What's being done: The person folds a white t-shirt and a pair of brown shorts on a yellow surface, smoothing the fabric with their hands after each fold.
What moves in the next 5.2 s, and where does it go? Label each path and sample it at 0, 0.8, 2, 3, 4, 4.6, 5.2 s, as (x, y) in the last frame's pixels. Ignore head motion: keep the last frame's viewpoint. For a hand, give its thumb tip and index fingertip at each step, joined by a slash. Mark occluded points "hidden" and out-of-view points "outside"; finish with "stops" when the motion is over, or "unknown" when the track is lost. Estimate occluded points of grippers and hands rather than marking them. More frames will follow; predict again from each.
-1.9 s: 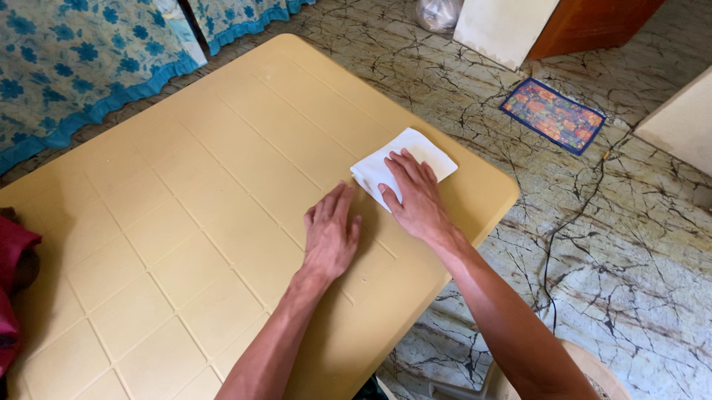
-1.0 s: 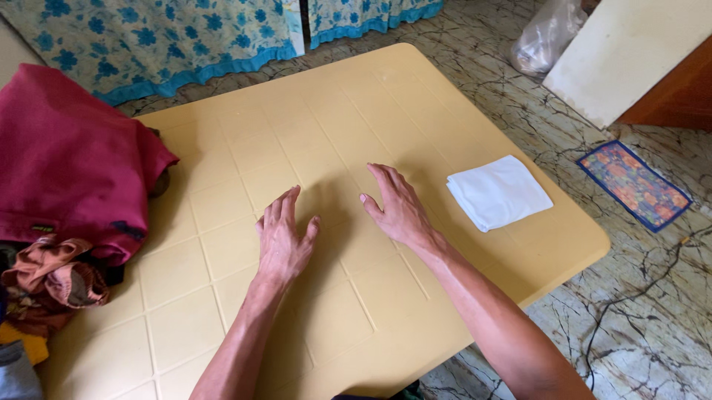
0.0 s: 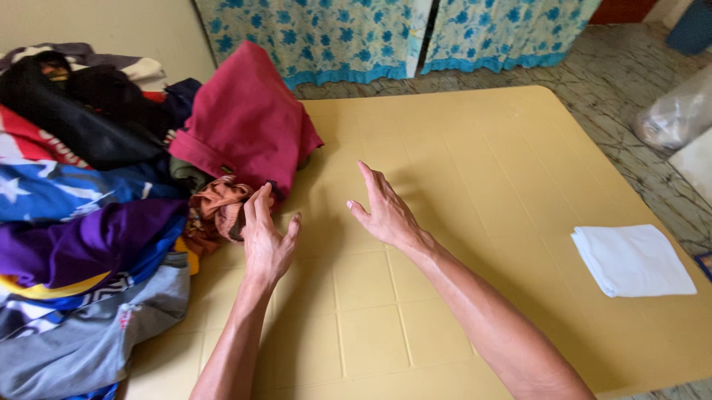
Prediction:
brown shorts with cartoon print: (219, 211) (273, 186) (330, 232) (372, 249) (391, 242) (394, 258) (392, 273)
left hand: (296, 216)/(265, 184) (282, 212)/(263, 189) (282, 210)/(291, 208) (334, 226)/(324, 202) (347, 225)/(344, 214) (358, 246)/(340, 202) (348, 239)/(345, 224)
right hand: (351, 203)/(365, 160) (308, 200)/(310, 162) (353, 192)/(358, 203) (398, 261)/(402, 231) (462, 213)/(448, 213) (453, 224)/(455, 216) (456, 250)/(459, 241)

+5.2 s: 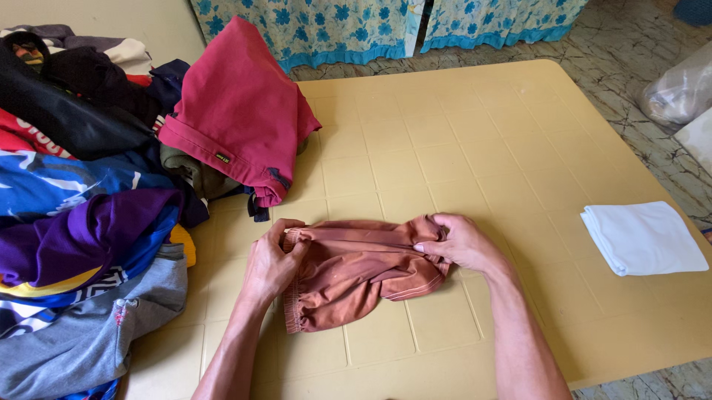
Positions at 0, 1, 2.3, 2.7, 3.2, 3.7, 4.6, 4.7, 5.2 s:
brown shorts with cartoon print: (358, 270) (362, 215) (354, 239) (349, 230) (347, 227) (352, 222) (360, 229) (362, 234) (361, 237)
left hand: (302, 241)/(300, 225) (298, 246)/(293, 206) (303, 235)/(297, 207) (300, 230)/(288, 206) (295, 230)/(282, 200) (343, 266)/(327, 264) (335, 291)/(319, 280) (333, 293)/(314, 289) (390, 299)/(392, 274)
right hand: (417, 241)/(421, 231) (433, 225)/(434, 215) (393, 240)/(395, 221) (403, 224)/(414, 213) (397, 253)/(396, 250) (402, 257)/(406, 255) (413, 260)/(412, 248) (418, 269)/(417, 259) (423, 236)/(422, 222)

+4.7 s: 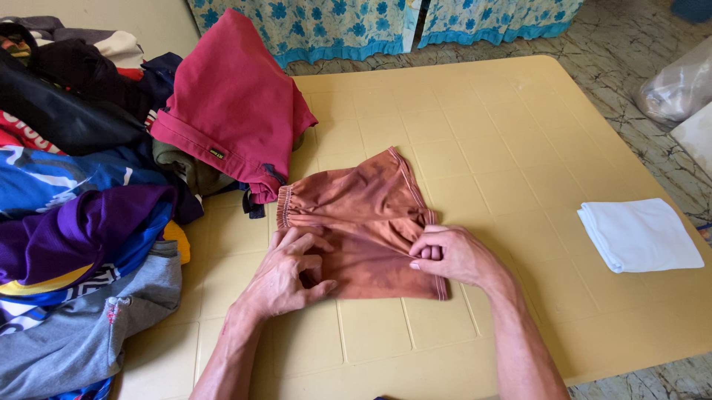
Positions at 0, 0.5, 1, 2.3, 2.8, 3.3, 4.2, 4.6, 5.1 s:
brown shorts with cartoon print: (359, 230) (359, 234) (360, 245) (360, 259) (362, 260) (365, 262) (370, 259) (370, 250) (366, 249)
left hand: (331, 289)/(311, 285) (387, 296)/(390, 271) (397, 314)/(403, 291) (420, 282)/(424, 240) (427, 291)/(433, 251) (409, 255)/(412, 229) (339, 214)/(329, 186) (346, 216)/(328, 183) (349, 223)/(332, 186)
right hand: (416, 266)/(415, 255) (421, 233)/(420, 218) (421, 231)/(425, 215) (434, 227)/(434, 210) (425, 206)/(421, 191) (426, 207)/(422, 192) (411, 203)/(416, 172) (411, 189)/(416, 162) (400, 209)/(406, 178)

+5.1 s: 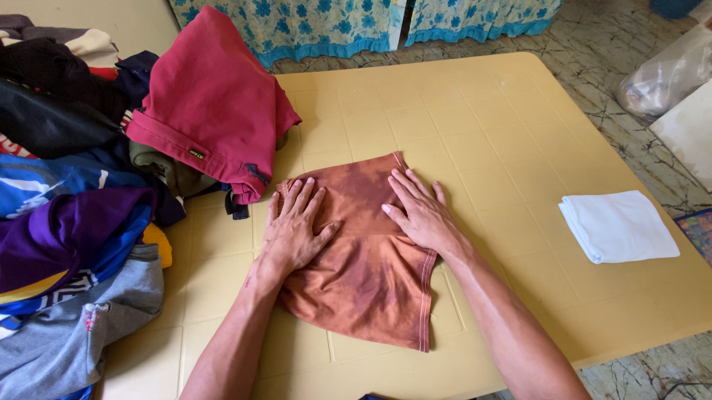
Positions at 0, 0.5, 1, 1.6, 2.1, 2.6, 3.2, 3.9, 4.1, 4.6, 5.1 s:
brown shorts with cartoon print: (355, 249) (357, 241) (357, 238) (353, 240) (352, 239) (356, 239) (357, 242) (357, 235) (356, 235) (354, 221) (354, 248)
left hand: (336, 223)/(319, 186) (329, 218)/(310, 186) (331, 237)/(320, 198) (323, 254)/(317, 212) (328, 262)/(325, 221) (335, 269)/(333, 227) (333, 271)/(330, 235) (327, 315)/(324, 287) (322, 296)/(322, 284) (318, 258)/(315, 254) (311, 259)/(312, 264)
right hand: (387, 207)/(394, 176) (390, 203)/(399, 172) (400, 209)/(403, 184) (385, 241)/(382, 212) (377, 269)/(373, 238) (432, 243)/(422, 231) (385, 294)/(388, 269) (392, 271)/(394, 267) (390, 286)/(394, 275) (410, 282)/(413, 277) (420, 247)/(416, 252)

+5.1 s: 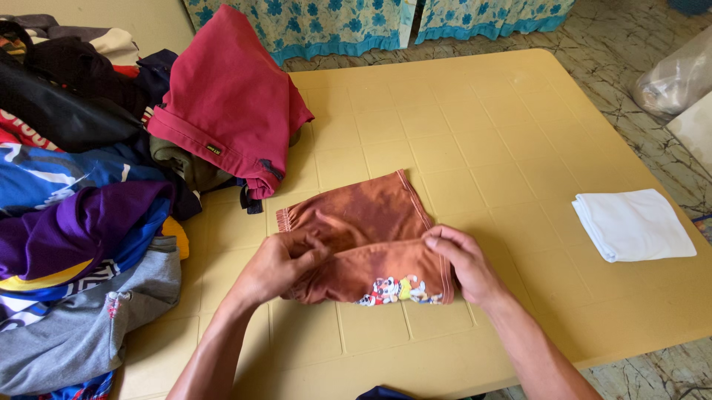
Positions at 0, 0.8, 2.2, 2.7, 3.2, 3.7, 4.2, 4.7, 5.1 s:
brown shorts with cartoon print: (365, 242) (365, 237) (361, 231) (354, 232) (350, 231) (350, 233) (359, 234) (359, 219) (362, 181)
left hand: (323, 252)/(324, 257) (297, 229)/(298, 230) (290, 219)/(278, 208) (285, 217)/(264, 205) (329, 242)/(319, 206) (329, 247)/(312, 205) (294, 232)/(281, 200) (286, 217)/(280, 206) (289, 231)/(291, 223)
right hand: (430, 243)/(426, 248) (425, 223)/(421, 220) (396, 205)/(401, 187) (369, 231)/(375, 196) (370, 236)/(376, 199) (365, 231)/(375, 192) (398, 207)/(390, 177) (408, 180)/(410, 170) (427, 196)/(425, 181)

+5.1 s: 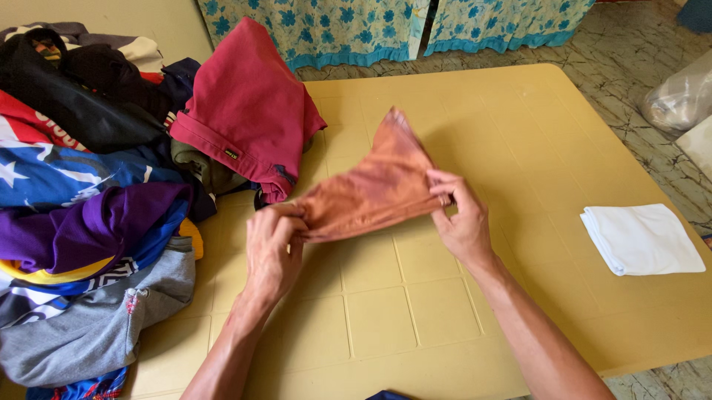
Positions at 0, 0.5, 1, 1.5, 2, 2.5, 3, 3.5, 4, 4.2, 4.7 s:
brown shorts with cartoon print: (373, 189) (375, 242) (365, 245) (366, 247) (368, 247) (371, 248) (386, 242) (400, 248) (409, 259) (412, 254) (409, 253)
left hand: (298, 237)/(302, 229) (304, 295)/(311, 280) (319, 287)/(310, 267) (323, 297)/(318, 283) (334, 290)/(326, 244) (317, 311)/(323, 283) (339, 295)/(336, 279) (360, 303)/(363, 276) (398, 252)/(391, 225) (390, 252)/(387, 215) (391, 233)/(380, 210)
right hand: (436, 206)/(435, 190) (454, 259)/(444, 247) (393, 235)/(396, 203) (412, 247)/(404, 221) (389, 231)/(394, 198) (393, 231)/(398, 199) (363, 316)/(362, 274) (396, 298)/(400, 297) (430, 268)/(424, 263) (439, 253)/(434, 252) (443, 258)/(450, 239)

